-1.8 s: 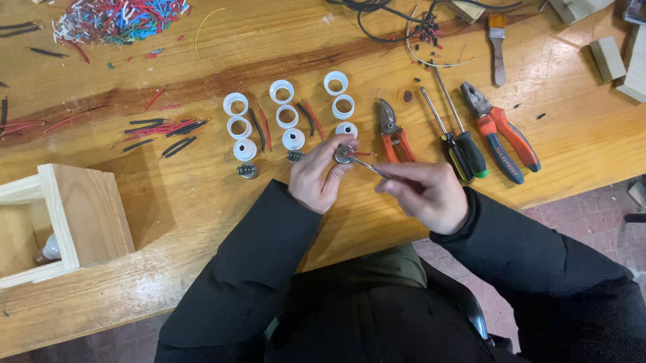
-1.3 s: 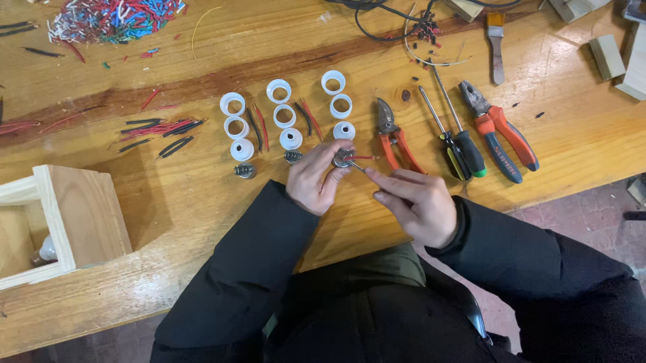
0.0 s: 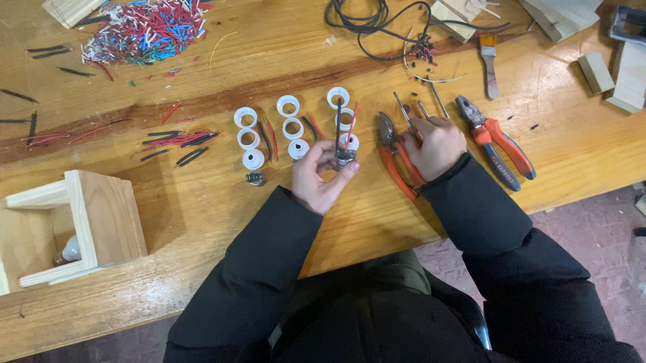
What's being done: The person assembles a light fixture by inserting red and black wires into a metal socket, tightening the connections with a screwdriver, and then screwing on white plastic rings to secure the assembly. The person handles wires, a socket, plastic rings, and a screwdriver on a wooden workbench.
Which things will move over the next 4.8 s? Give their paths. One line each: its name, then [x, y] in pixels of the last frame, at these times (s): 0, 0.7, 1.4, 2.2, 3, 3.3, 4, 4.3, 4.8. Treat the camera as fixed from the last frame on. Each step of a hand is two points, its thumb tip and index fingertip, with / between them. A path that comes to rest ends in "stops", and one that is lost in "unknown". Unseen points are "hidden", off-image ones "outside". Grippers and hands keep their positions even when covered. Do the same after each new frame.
small red-handled screwdriver: [411, 124] [380, 99] stops
metal socket with red and black wires: [344, 156] [337, 150] [349, 188] [340, 181] [332, 172] [330, 175] [331, 173] [341, 183] [339, 187]
white plastic socket cap: [349, 142] [349, 142] [349, 142] [349, 142] [362, 142] [358, 148] [347, 155] [358, 144] [358, 150]
left hand: [359, 163]/[345, 146] [346, 156]/[334, 129] [344, 156]/[364, 172] [342, 157]/[355, 152] [344, 158]/[356, 152] [344, 160]/[355, 158] [348, 167]/[347, 161] [347, 168]/[340, 142] [346, 162]/[334, 141]
right hand: [410, 136]/[411, 126] [363, 128]/[358, 123] [358, 147]/[358, 131] [357, 135]/[355, 130] [368, 142]/[365, 122] [367, 143]/[361, 123] [350, 152]/[343, 142] [366, 134]/[357, 134] [362, 141]/[355, 139]

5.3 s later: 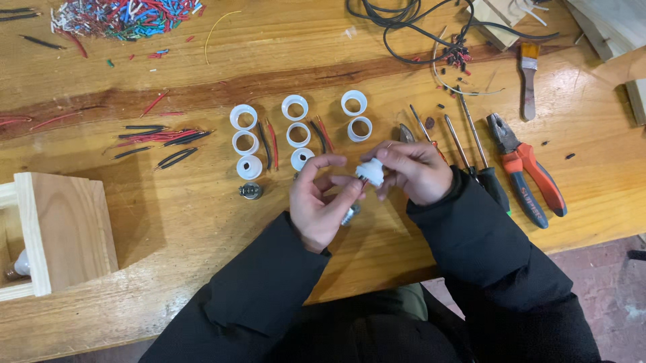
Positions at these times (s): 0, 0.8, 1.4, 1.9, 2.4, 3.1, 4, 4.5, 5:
metal socket with red and black wires: [348, 213] [354, 178] [359, 180] [358, 181] [359, 177] [353, 177] [352, 176] stops
white plastic socket cap: [370, 172] [378, 150] [378, 163] [375, 165] [379, 163] [372, 165] [375, 156] [371, 163] [372, 163]
left hand: [359, 186]/[346, 163] [367, 188]/[362, 172] [372, 191]/[361, 163] [378, 195]/[359, 161] [371, 194]/[356, 165] [375, 188]/[360, 161] [373, 189]/[352, 161] [371, 191]/[353, 164] [359, 186]/[346, 163]
right hand: [378, 151]/[368, 165] [388, 156]/[373, 136] [384, 162]/[369, 151] [381, 169]/[366, 156] [390, 157]/[369, 149] [381, 162]/[362, 149] [392, 149]/[376, 156] [383, 157]/[376, 169] [383, 161]/[370, 149]

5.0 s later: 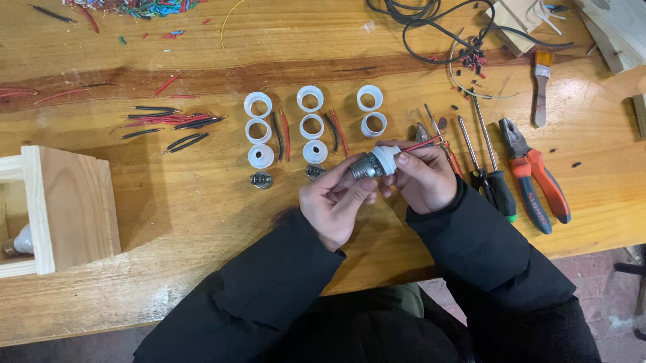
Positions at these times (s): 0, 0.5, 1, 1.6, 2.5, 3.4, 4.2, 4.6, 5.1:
right hand: [399, 158]/[386, 146] [395, 162]/[384, 152] [396, 157]/[385, 152] [395, 163]/[385, 148] [390, 165]/[382, 145] [388, 166]/[377, 146] [393, 165]/[379, 145] [393, 165]/[379, 145] [402, 149]/[396, 141]

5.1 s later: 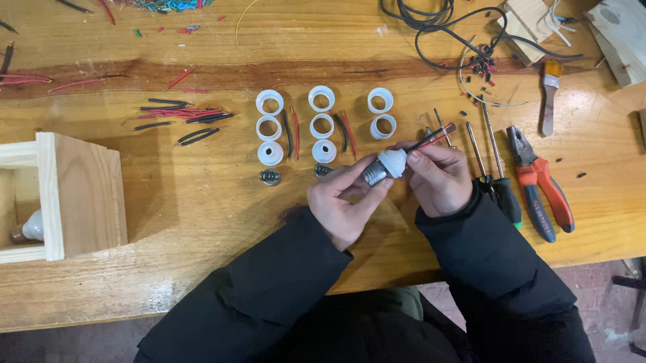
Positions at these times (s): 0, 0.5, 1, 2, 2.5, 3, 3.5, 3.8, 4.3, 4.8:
metal socket with red and black wires: [376, 172] [377, 175] [377, 172] [356, 184] [357, 183] [378, 197] [362, 187] [361, 186] [364, 181] [377, 167]
white plastic socket cap: [393, 162] [394, 163] [404, 161] [382, 180] [381, 179] [400, 176] [387, 177] [387, 178] [393, 171] [395, 154]
left hand: [388, 182]/[371, 156] [390, 183]/[375, 158] [387, 183]/[376, 164] [369, 184]/[373, 179] [363, 187]/[371, 182] [384, 190]/[391, 183] [376, 178]/[381, 173] [376, 180]/[380, 174] [382, 176]/[384, 167] [380, 176]/[379, 156]
right hand: [411, 152]/[405, 144] [410, 153]/[399, 138] [418, 150]/[408, 136] [399, 168]/[399, 164] [391, 181]/[396, 178] [412, 163]/[411, 157] [403, 165]/[400, 166] [402, 168]/[399, 171] [410, 156]/[405, 160] [425, 147]/[415, 141]

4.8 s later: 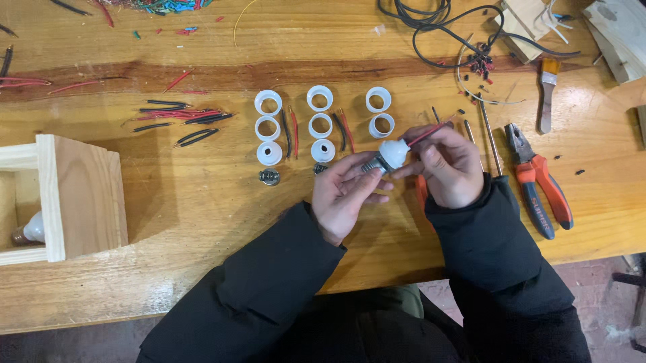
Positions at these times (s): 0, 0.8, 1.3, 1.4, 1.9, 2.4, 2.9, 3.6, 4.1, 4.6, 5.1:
left hand: [379, 175]/[377, 155] [396, 186]/[382, 159] [397, 188]/[379, 160] [398, 190]/[380, 162] [399, 188]/[381, 161] [395, 187]/[379, 159] [394, 184]/[379, 158] [383, 174]/[375, 156] [375, 171]/[370, 157] stops
right hand: [424, 146]/[413, 140] [419, 153]/[405, 140] [422, 147]/[406, 141] [423, 145]/[406, 142] [419, 150]/[412, 145] [422, 154]/[409, 148] [418, 157]/[408, 152] [410, 159]/[405, 144] [403, 166]/[399, 148] [408, 157]/[396, 144] [400, 160]/[401, 146]

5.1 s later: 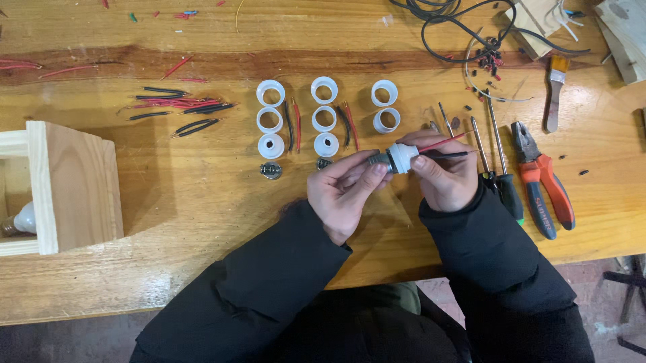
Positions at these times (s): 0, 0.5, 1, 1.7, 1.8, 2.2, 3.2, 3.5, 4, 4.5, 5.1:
metal socket with red and black wires: [382, 162] [377, 161] [383, 167] [378, 163] [378, 163] [380, 165] [387, 171] [392, 177] [394, 180] [396, 188] [388, 174]
white plastic socket cap: [402, 157] [397, 157] [399, 160] [394, 157] [394, 157] [396, 157] [396, 157] [396, 160] [398, 163] [400, 170] [389, 167]
left hand: [384, 168]/[377, 152] [384, 167]/[377, 150] [386, 168]/[382, 164] [384, 166]/[377, 160] [386, 167]/[380, 160] [387, 173]/[380, 159] [404, 184]/[384, 164] [407, 192]/[378, 148] [401, 191]/[380, 152] [409, 196]/[393, 159] [402, 183]/[392, 145]
right hand: [408, 158]/[409, 143] [400, 156]/[404, 148] [412, 150]/[409, 150] [398, 156]/[400, 148] [398, 152]/[396, 145] [407, 151]/[400, 142] [409, 148]/[395, 139] [410, 149]/[398, 147] [414, 152]/[409, 148] [410, 155]/[408, 155] [388, 179]/[401, 164]

